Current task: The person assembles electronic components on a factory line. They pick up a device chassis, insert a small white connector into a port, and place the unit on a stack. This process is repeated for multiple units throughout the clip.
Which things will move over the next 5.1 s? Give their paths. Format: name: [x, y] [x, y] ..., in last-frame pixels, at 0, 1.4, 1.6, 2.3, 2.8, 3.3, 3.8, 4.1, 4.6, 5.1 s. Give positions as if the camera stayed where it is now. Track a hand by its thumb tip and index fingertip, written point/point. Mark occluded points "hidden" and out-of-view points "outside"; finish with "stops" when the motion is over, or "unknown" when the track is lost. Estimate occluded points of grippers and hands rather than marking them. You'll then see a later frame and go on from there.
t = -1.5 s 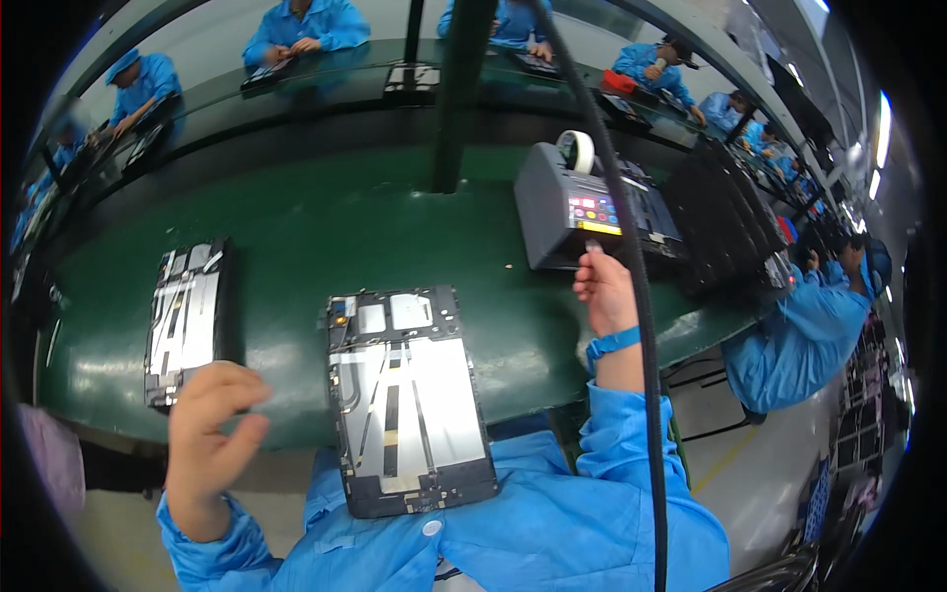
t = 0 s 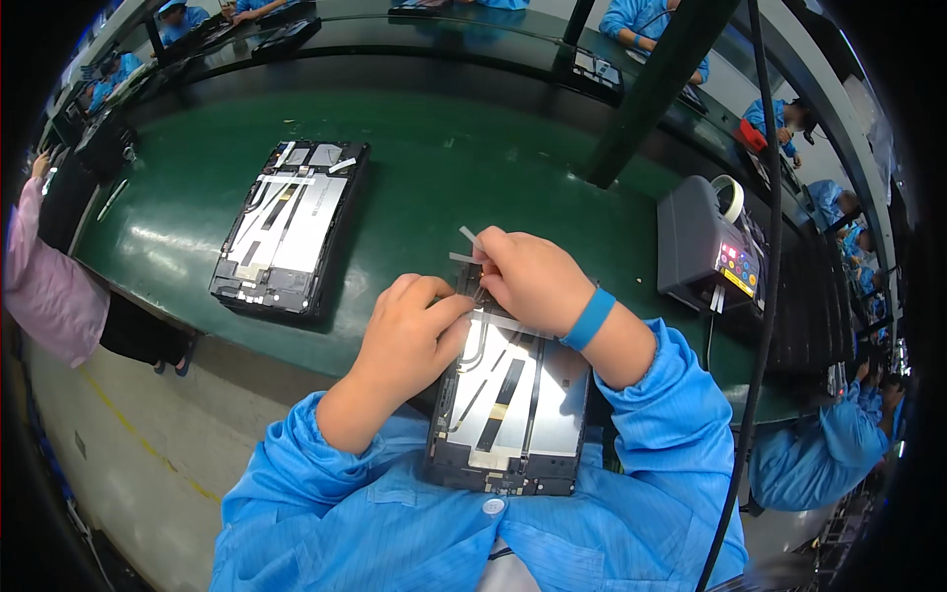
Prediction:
small white tape strip: [465, 259] [494, 290] [494, 284] [495, 286] [497, 279] [495, 275] stops
small white tape strip: [469, 235] [509, 251] [505, 252] [504, 250] [515, 227] [509, 277] [541, 333] [560, 370] [609, 319] [584, 242]
left hand: [459, 323]/[467, 305] [461, 324]/[480, 297] [457, 325]/[480, 299] [456, 323]/[479, 297] [458, 320]/[481, 294] [455, 321]/[478, 295] [475, 332]/[493, 306] [532, 412]/[529, 400] [576, 350]/[588, 322] [554, 367]/[586, 324]
right hand: [488, 276]/[486, 256] [503, 272]/[509, 280] [505, 273]/[514, 278] [502, 267]/[514, 275] [518, 269]/[508, 252] [517, 336]/[496, 286] [549, 337]/[545, 335] [551, 398]/[547, 387] [616, 330]/[610, 334] [571, 301]/[584, 257]

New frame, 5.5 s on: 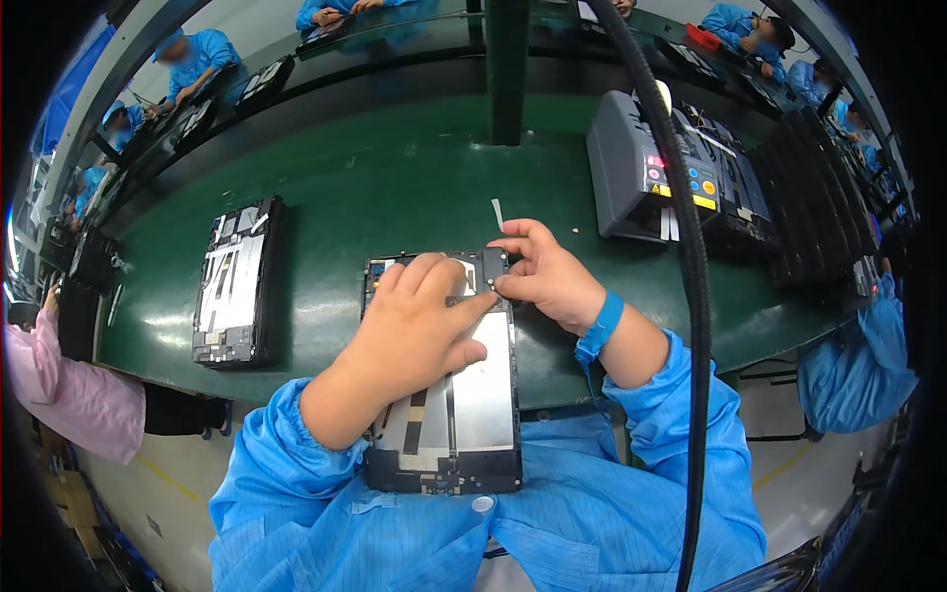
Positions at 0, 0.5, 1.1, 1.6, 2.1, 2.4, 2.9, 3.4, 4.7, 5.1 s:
tablet chassis with silver plate: [441, 373] [441, 373] [441, 373] [441, 373] [441, 373] [441, 373] [441, 373] [441, 373] [220, 282] [230, 281]
small white tape strip: [497, 212] [492, 223] hidden hidden hidden hidden hidden [504, 290] [249, 219] [249, 219]
left hand: [472, 352]/[489, 302] [463, 336]/[474, 295] [471, 300]/[472, 288] [442, 282]/[440, 274] [441, 290]/[449, 283] [447, 304]/[455, 299] [456, 319]/[465, 304] [461, 320]/[474, 301] [190, 330]/[197, 301] [197, 319]/[204, 298]
right hand: [497, 283]/[501, 229] [503, 276]/[505, 238] [491, 291]/[505, 288] [463, 290]/[477, 280] [474, 290]/[489, 286] [489, 286]/[495, 291] [502, 287]/[506, 290] [510, 282]/[526, 280] [413, 425]/[398, 352] [483, 424]/[473, 376]

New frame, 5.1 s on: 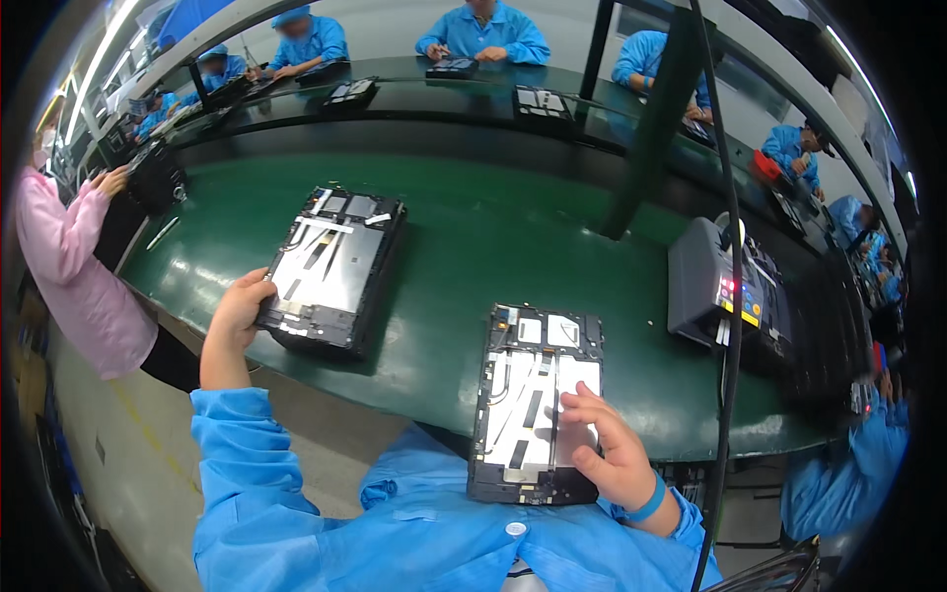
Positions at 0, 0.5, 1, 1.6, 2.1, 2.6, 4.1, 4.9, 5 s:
small white tape strip: [717, 328] [717, 328] [662, 357] [554, 402] [526, 324] [492, 302] [512, 316] [518, 336] [516, 341]
small white tape strip: [723, 330] [723, 330] hidden hidden hidden [479, 293] [512, 292] [538, 279] [530, 281]
left hand: [274, 286]/[285, 270] [270, 281]/[269, 255] [521, 451]/[529, 418] [514, 428]/[512, 423] [488, 375]/[488, 348] [489, 380]/[493, 352] [491, 375]/[504, 344] stops
right hand: [569, 454]/[565, 415] [725, 332]/[715, 340] [574, 426]/[570, 427] [552, 417]/[553, 401] [532, 359]/[526, 318] [510, 329]/[490, 294] [528, 334]/[518, 301] [522, 328]/[527, 293] [523, 329]/[527, 296]

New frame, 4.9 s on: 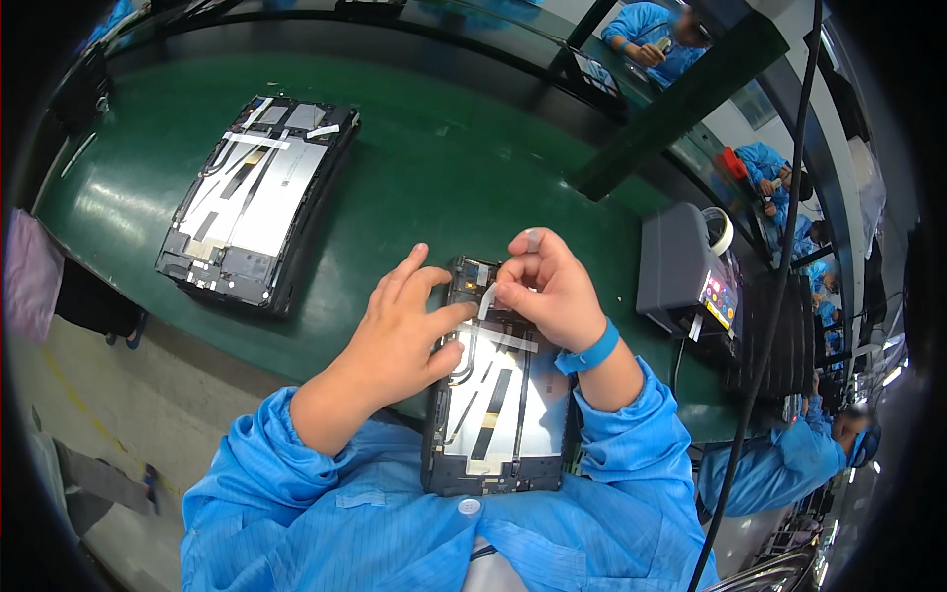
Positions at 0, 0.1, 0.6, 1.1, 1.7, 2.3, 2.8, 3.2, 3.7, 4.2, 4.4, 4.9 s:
small white tape strip: [487, 300] [482, 306] [481, 292] [483, 285] [480, 282] [469, 284] stops
small white tape strip: [531, 241] [516, 239] [498, 236] hidden hidden hidden hidden [599, 347] [602, 346] [595, 309] [584, 276] [557, 260]
left hand: [446, 346]/[466, 315] [448, 347]/[466, 314] [447, 347]/[469, 314] [450, 343]/[469, 309] [444, 345]/[465, 309] [474, 394]/[485, 359] [536, 416]/[536, 407] [521, 349]/[536, 325] [552, 344]/[573, 299] [538, 342]/[561, 324] [543, 343]/[571, 325] [521, 338]/[544, 324]
right hand: [493, 292]/[502, 250] [491, 292]/[499, 251] [488, 288]/[494, 252] [501, 296]/[503, 254] [518, 319]/[494, 291] [514, 382]/[509, 378] [554, 395]/[551, 387] [596, 368]/[598, 356] [595, 369]/[596, 351] [589, 346]/[596, 320] [580, 320]/[586, 290] [547, 309]/[557, 270]

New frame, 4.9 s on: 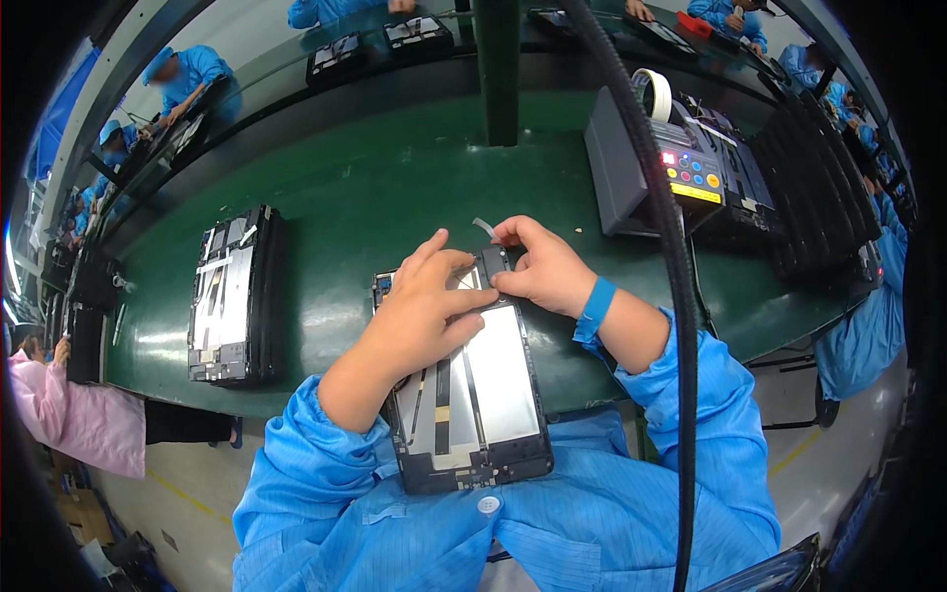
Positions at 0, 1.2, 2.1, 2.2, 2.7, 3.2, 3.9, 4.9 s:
tablet chassis with silver plate: [463, 373] [463, 373] [463, 373] [463, 373] [463, 373] [463, 373] [236, 313] [219, 294]
small white tape strip: [485, 228] [484, 290] [481, 299] [479, 300] [469, 312] [165, 270] stops
left hand: [471, 321]/[489, 298] [480, 334]/[485, 289] [488, 290]/[482, 285] [485, 287]/[480, 282] [477, 301]/[479, 288] [440, 440]/[402, 350] [239, 427]/[184, 322] [207, 389]/[169, 365]
right hand: [494, 280]/[497, 236] [504, 286]/[514, 280] [513, 282]/[535, 256] [509, 280]/[530, 259] [499, 287]/[520, 272] [536, 322]/[548, 304] [282, 354]/[295, 262] [262, 375]/[277, 302]

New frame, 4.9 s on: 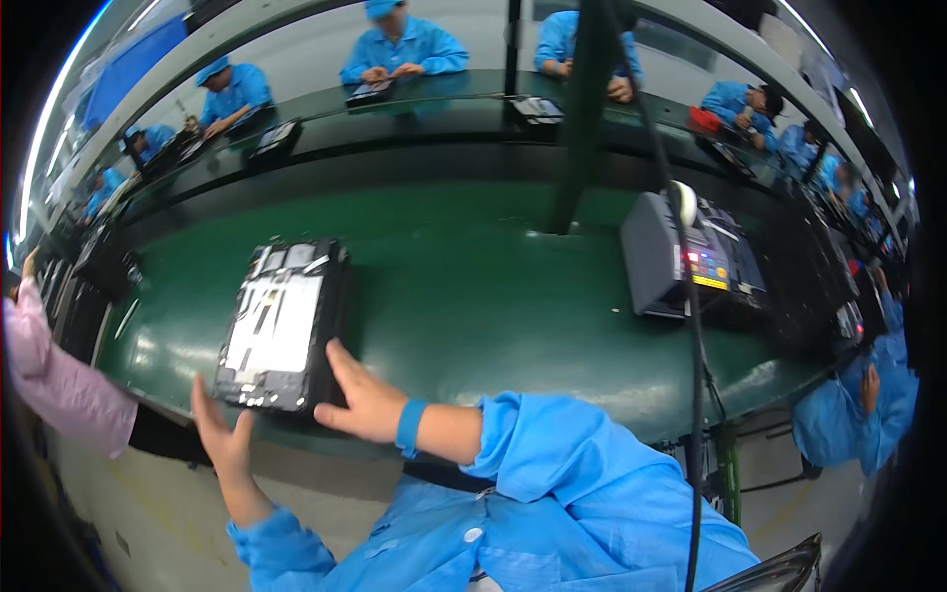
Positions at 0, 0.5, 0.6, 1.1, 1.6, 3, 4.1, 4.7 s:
short stack of tablet chassis: [735, 259] [735, 259] [735, 259] [715, 256] [720, 258] [698, 305] [563, 361] [512, 379]
left hand: [245, 412]/[202, 378] [380, 424]/[396, 406] [423, 432]/[445, 416] [689, 399]/[705, 370] [725, 344]/[689, 303] [674, 469]/[611, 363] [482, 369]/[467, 332] [455, 378]/[446, 333]
right hand: [318, 408]/[337, 341] [586, 365]/[591, 327] [707, 330]/[713, 312] [749, 286]/[745, 291] [748, 293]/[745, 289] [753, 426]/[723, 381] [631, 317]/[584, 313] [578, 335]/[584, 301]

